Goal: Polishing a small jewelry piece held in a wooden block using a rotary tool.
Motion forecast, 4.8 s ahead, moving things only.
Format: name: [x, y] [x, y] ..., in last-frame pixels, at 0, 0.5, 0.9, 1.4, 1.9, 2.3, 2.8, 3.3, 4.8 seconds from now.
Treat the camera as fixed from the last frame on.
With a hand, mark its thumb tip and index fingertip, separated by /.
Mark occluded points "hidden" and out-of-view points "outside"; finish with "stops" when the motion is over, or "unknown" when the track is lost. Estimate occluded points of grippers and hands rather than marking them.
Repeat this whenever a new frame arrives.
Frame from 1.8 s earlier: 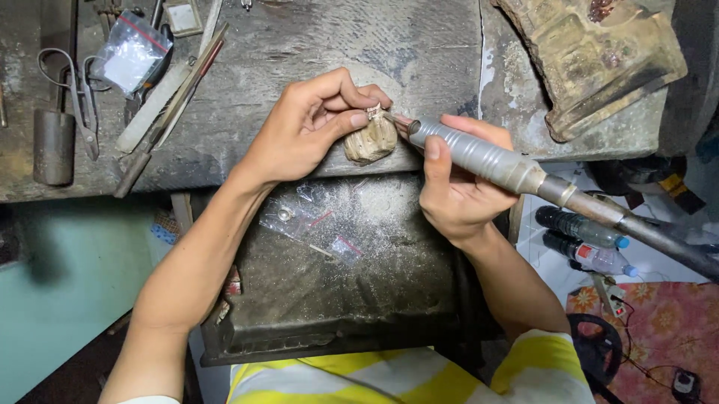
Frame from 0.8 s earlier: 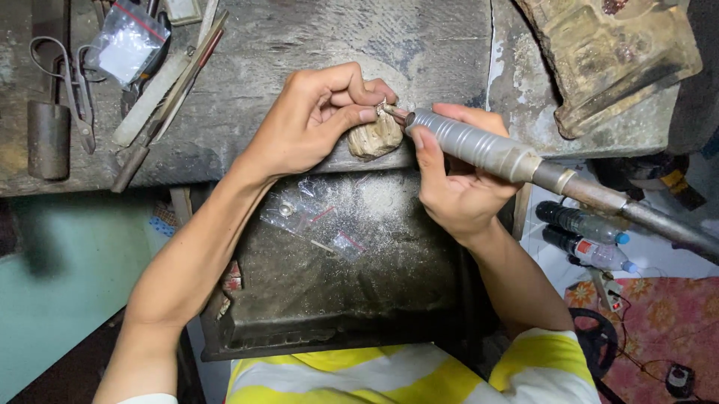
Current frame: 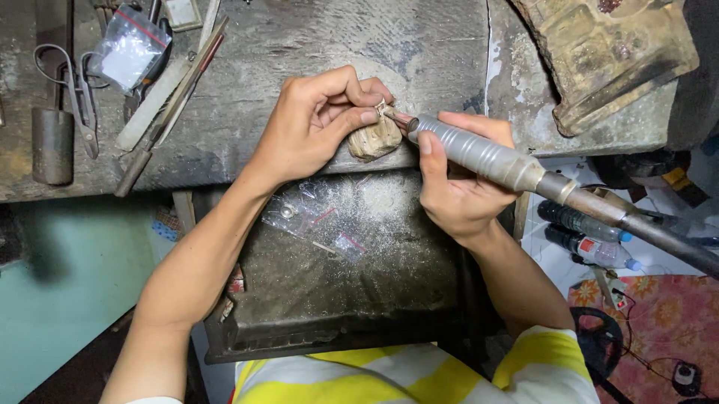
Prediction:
small silver ring: [382, 109] [383, 108] [385, 107] [382, 104] [375, 97] [360, 86] [358, 86] [355, 90] [382, 106]
gray flex-shaft rotary tool: [481, 154] [469, 148] [470, 146] [510, 153] [511, 149] [508, 151] [509, 151] [511, 130] [475, 144]
left hand: [379, 116]/[358, 118] [379, 112]/[358, 118] [380, 115]/[364, 118] [378, 117]/[374, 106] [371, 106]/[364, 88] [347, 76]/[360, 68] [347, 74]/[355, 77] [347, 75]/[363, 73] [375, 108]/[359, 112]
right hand: [429, 134]/[451, 120] [409, 131]/[437, 113] [411, 132]/[437, 112] [464, 134]/[492, 114] [471, 130]/[494, 112] [468, 134]/[488, 116] [471, 132]/[495, 114] [481, 121]/[491, 105] [419, 128]/[452, 114]

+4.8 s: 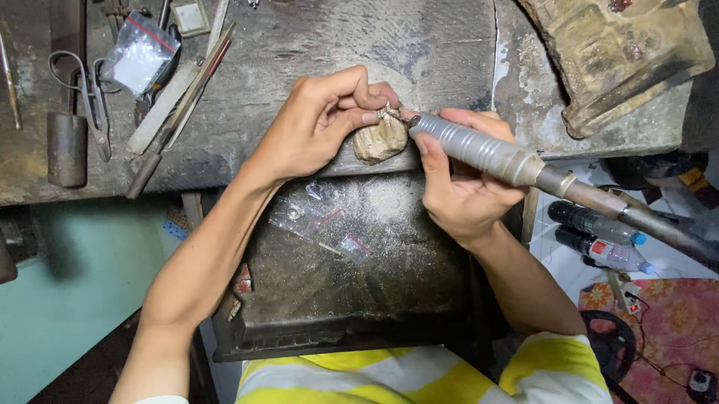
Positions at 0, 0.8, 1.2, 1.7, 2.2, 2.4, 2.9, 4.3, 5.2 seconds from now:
gray flex-shaft rotary tool: [481, 149] [485, 156] [501, 162] [525, 145] [499, 146] [496, 154] [490, 153] [482, 150] [477, 150]
right hand: [424, 133]/[458, 119] [429, 139]/[459, 126] [457, 147]/[485, 128] [497, 136]/[532, 123] [470, 138]/[490, 120] [466, 148]/[489, 129] [450, 143]/[482, 133] [429, 132]/[462, 117] [420, 134]/[449, 116]

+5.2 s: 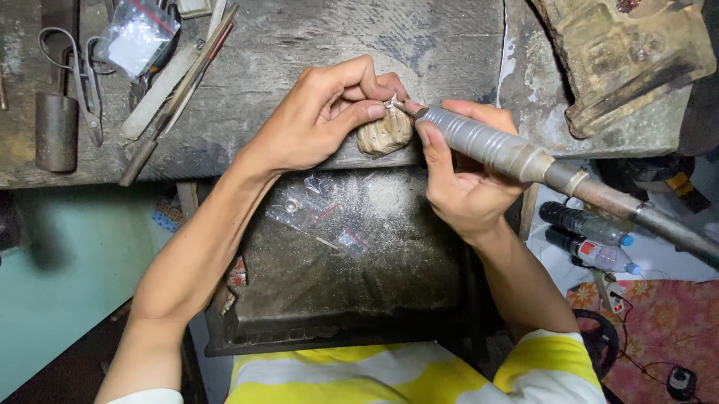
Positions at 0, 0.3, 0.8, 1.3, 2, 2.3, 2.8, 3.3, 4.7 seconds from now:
gray flex-shaft rotary tool: [486, 144] [489, 142] [539, 152] [550, 130] [499, 138] [498, 128] [497, 127] [505, 143] [499, 137]
right hand: [429, 126]/[459, 109] [429, 125]/[459, 107] [491, 135]/[519, 113] [523, 122]/[577, 109] [458, 123]/[495, 113] [444, 115]/[479, 100] [443, 114]/[476, 100] [456, 127]/[495, 118] [468, 128]/[505, 115]

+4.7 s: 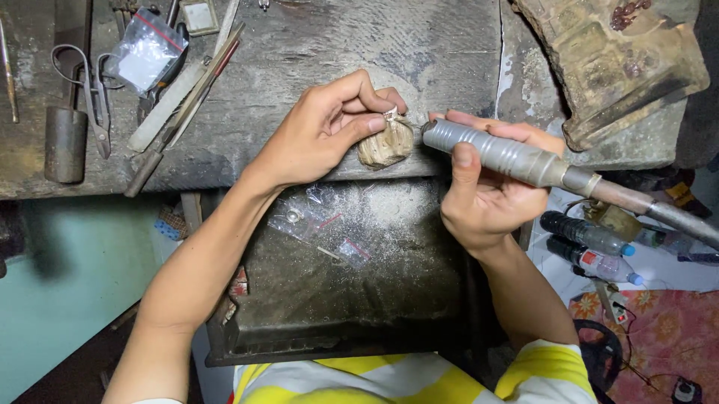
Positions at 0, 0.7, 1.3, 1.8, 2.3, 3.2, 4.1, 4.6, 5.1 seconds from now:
gray flex-shaft rotary tool: [495, 153] [492, 142] [487, 143] [483, 153] [486, 165] [479, 157] [485, 167] [484, 152] [485, 156]
right hand: [465, 144]/[500, 131] [442, 128]/[460, 113] [432, 127]/[450, 115] [426, 136]/[451, 119] [435, 144]/[458, 129] [421, 138]/[447, 122] [430, 143]/[453, 128] [422, 135]/[448, 119] [422, 138]/[445, 120]

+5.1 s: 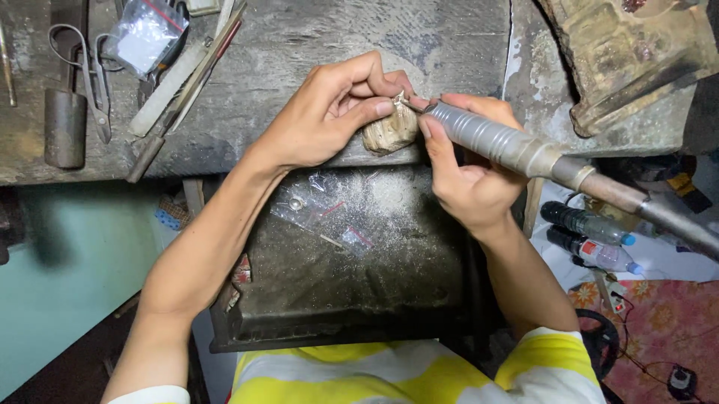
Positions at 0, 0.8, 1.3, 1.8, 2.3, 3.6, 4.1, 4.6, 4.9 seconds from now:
small silver ring: [400, 99] [398, 90] [386, 77] [385, 78] [378, 83] [380, 79] [401, 99] stops
gray flex-shaft rotary tool: [494, 139] [540, 141] [535, 135] [530, 128] [527, 124] [510, 128] [511, 136] [501, 129] [494, 135]
left hand: [395, 103]/[378, 105] [393, 96]/[401, 73] [374, 68]/[375, 70] [373, 64]/[374, 72] [374, 65]/[382, 70] [375, 64]/[370, 48] [395, 109]/[395, 102] [395, 106]/[381, 108] [396, 106]/[385, 107]
right hand: [430, 121]/[454, 102] [493, 122]/[523, 106] [491, 119]/[516, 100] [489, 118]/[507, 96] [491, 117]/[501, 95] [493, 117]/[495, 104] [480, 122]/[498, 109] [450, 111]/[478, 103] [440, 115]/[463, 103]

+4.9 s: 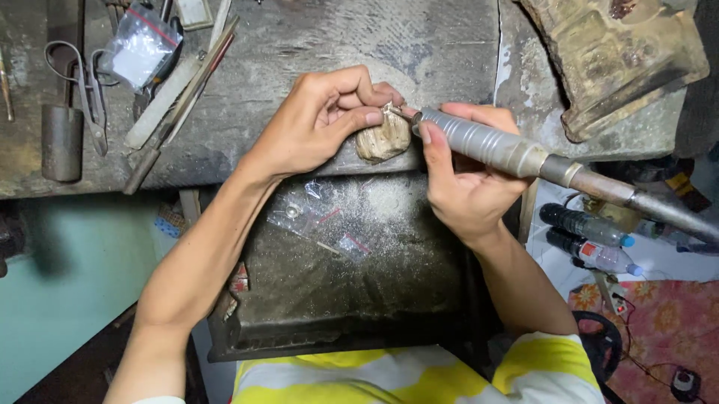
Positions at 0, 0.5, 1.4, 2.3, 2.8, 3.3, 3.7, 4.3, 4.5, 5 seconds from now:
small silver ring: [389, 109] [391, 108] [388, 101] [370, 85] [385, 104] [388, 104] [392, 108] stops
gray flex-shaft rotary tool: [483, 143] [486, 139] [508, 158] [512, 150] [502, 140] [501, 147] [495, 148] [487, 145] stops
left hand: [386, 115]/[374, 116] [388, 116]/[373, 118] [382, 107]/[396, 83] [359, 74]/[370, 78] [379, 98]/[386, 86] [387, 115]/[393, 82] [387, 122]/[386, 108] [390, 117]/[377, 116] stops
right hand: [429, 123]/[452, 112] [430, 120]/[454, 111] [464, 137]/[487, 125] [474, 131]/[490, 117] [468, 132]/[484, 114] [465, 135]/[485, 124] [454, 134]/[481, 121] [431, 130]/[462, 116] [429, 130]/[458, 117] [426, 134]/[454, 118]

